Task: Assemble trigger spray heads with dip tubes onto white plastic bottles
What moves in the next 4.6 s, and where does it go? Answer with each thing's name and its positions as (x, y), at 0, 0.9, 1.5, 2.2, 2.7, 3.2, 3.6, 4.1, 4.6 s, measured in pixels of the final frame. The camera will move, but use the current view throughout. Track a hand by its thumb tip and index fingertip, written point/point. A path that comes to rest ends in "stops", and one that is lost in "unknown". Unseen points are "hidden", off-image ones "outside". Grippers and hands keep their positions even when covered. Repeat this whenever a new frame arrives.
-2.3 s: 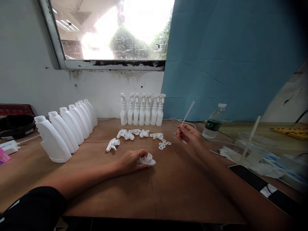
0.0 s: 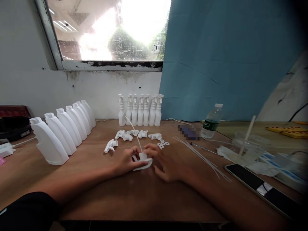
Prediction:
white trigger spray head: (143, 162) (187, 123) (198, 123) (197, 122) (200, 120) (192, 121) (163, 142) (164, 147) (164, 147)
translucent dip tube: (136, 133) (161, 129) (173, 132) (170, 137) (172, 135) (167, 136) hidden hidden hidden
white plastic bottle: (50, 143) (103, 142) (128, 141) (129, 149) (130, 150) (131, 150) (134, 154) stops
right hand: (153, 166)/(145, 153) (183, 127)/(184, 122) (199, 123)/(194, 124) (195, 126)/(193, 124) (199, 124)/(195, 123) (192, 125)/(188, 124) (161, 146)/(159, 142) (156, 151)/(158, 144) (156, 148)/(159, 143)

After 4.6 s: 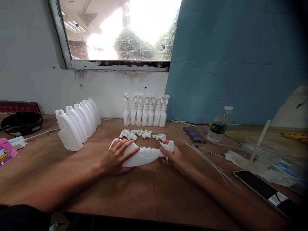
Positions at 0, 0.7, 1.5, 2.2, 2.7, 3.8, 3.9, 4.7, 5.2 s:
white trigger spray head: (169, 148) (169, 148) (168, 148) (170, 147) (177, 149) (178, 146) (175, 136) (185, 87) (174, 101)
white plastic bottle: (139, 156) (139, 156) (138, 156) (139, 156) (144, 160) (145, 160) (144, 158) (165, 114) (167, 121)
left hand: (131, 164)/(139, 148) (131, 164)/(139, 148) (132, 165)/(139, 148) (132, 163)/(139, 147) (135, 172)/(140, 149) (136, 174)/(141, 148) (137, 176)/(140, 148) (144, 155)/(143, 145) (146, 162)/(146, 156)
right hand: (160, 149)/(163, 144) (161, 150)/(163, 144) (160, 154)/(164, 146) (163, 153)/(160, 139) (161, 159)/(161, 145) (163, 157)/(161, 141) (162, 164)/(158, 140) (167, 115)/(172, 113) (165, 119)/(170, 117)

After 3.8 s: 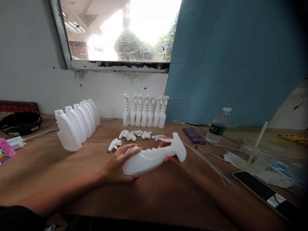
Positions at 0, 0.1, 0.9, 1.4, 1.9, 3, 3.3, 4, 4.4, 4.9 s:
white trigger spray head: (177, 147) (174, 137) (185, 89) (173, 102) stops
white plastic bottle: (144, 160) (143, 159) (164, 116) (167, 122) stops
white trigger spray head: (159, 137) (159, 137) (159, 137) (159, 137) (160, 137) (152, 162) (149, 155) (145, 161) (145, 159) (145, 158)
left hand: (135, 175)/(140, 149) (136, 177)/(139, 148) (144, 156)/(143, 146) (145, 163)/(146, 157) (158, 148)/(161, 142) (149, 157)/(151, 149) (147, 165)/(151, 163) (143, 158)/(146, 158) (147, 153)/(143, 153) (146, 162)/(146, 155)
right hand: (162, 158)/(160, 142) (161, 165)/(157, 141) (167, 116)/(171, 114) (165, 120)/(170, 118) (172, 121)/(176, 120) (158, 153)/(155, 153) (158, 158)/(153, 158) (157, 158)/(151, 158) (155, 158)/(150, 157) (154, 164)/(148, 157)

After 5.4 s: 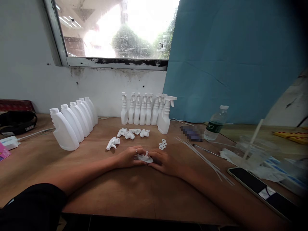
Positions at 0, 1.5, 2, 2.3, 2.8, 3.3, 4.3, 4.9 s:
white trigger spray head: (144, 158) (146, 158) (147, 158) (148, 158) (147, 158) (147, 158) (146, 160) (158, 150)
translucent dip tube: hidden hidden (197, 153) (198, 131) (172, 130) (172, 131) (163, 132) (154, 131)
left hand: (145, 164)/(146, 157) (146, 164)/(148, 155) (147, 165)/(149, 154) (147, 165)/(150, 151) (148, 165)/(151, 152) (147, 165)/(151, 152) (147, 163)/(151, 151) (114, 139)/(107, 125)
right hand: (150, 164)/(146, 156) (188, 143)/(190, 145) (188, 133)/(185, 130) (176, 131)/(174, 131) (155, 148)/(156, 152) (149, 150)/(152, 155) (149, 153)/(150, 154) (159, 152)/(155, 144)

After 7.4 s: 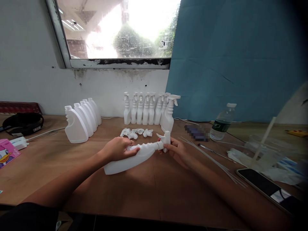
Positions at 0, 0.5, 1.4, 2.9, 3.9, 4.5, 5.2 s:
white trigger spray head: (165, 141) (165, 145) (165, 148) (168, 147) (171, 148) (141, 90) (161, 98)
white plastic bottle: (130, 159) (130, 162) (130, 163) (130, 169) (132, 175) (144, 122) (159, 118)
left hand: (139, 149)/(130, 152) (140, 151)/(132, 152) (141, 153)/(131, 153) (140, 153)/(127, 158) (143, 155)/(128, 161) (140, 115)/(142, 120) (163, 115)/(157, 115)
right hand: (164, 144)/(161, 141) (158, 149)/(160, 145) (157, 151)/(161, 145) (163, 174)/(152, 142) (160, 160)/(156, 146) (163, 149)/(161, 137) (164, 147)/(163, 143)

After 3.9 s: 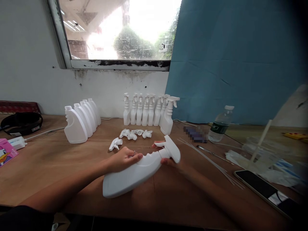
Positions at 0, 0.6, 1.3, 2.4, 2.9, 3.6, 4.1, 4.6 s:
white trigger spray head: (170, 149) (141, 92) (161, 99) (163, 101) stops
white plastic bottle: (132, 176) (143, 123) (158, 119) stops
white trigger spray head: (147, 134) (147, 134) (147, 134) (154, 154) (152, 157) (153, 159) stops
left hand: (142, 156)/(128, 161) (140, 116)/(141, 121) (162, 117)/(157, 117) (151, 156)/(153, 151) (151, 161)/(150, 149) (149, 163)/(151, 156) stops
right hand: (160, 161)/(156, 147) (162, 150)/(160, 138) (164, 149)/(162, 145) (164, 144)/(163, 143) (155, 161)/(149, 153) (155, 162)/(152, 155) (187, 143)/(189, 145) (191, 138)/(190, 139)

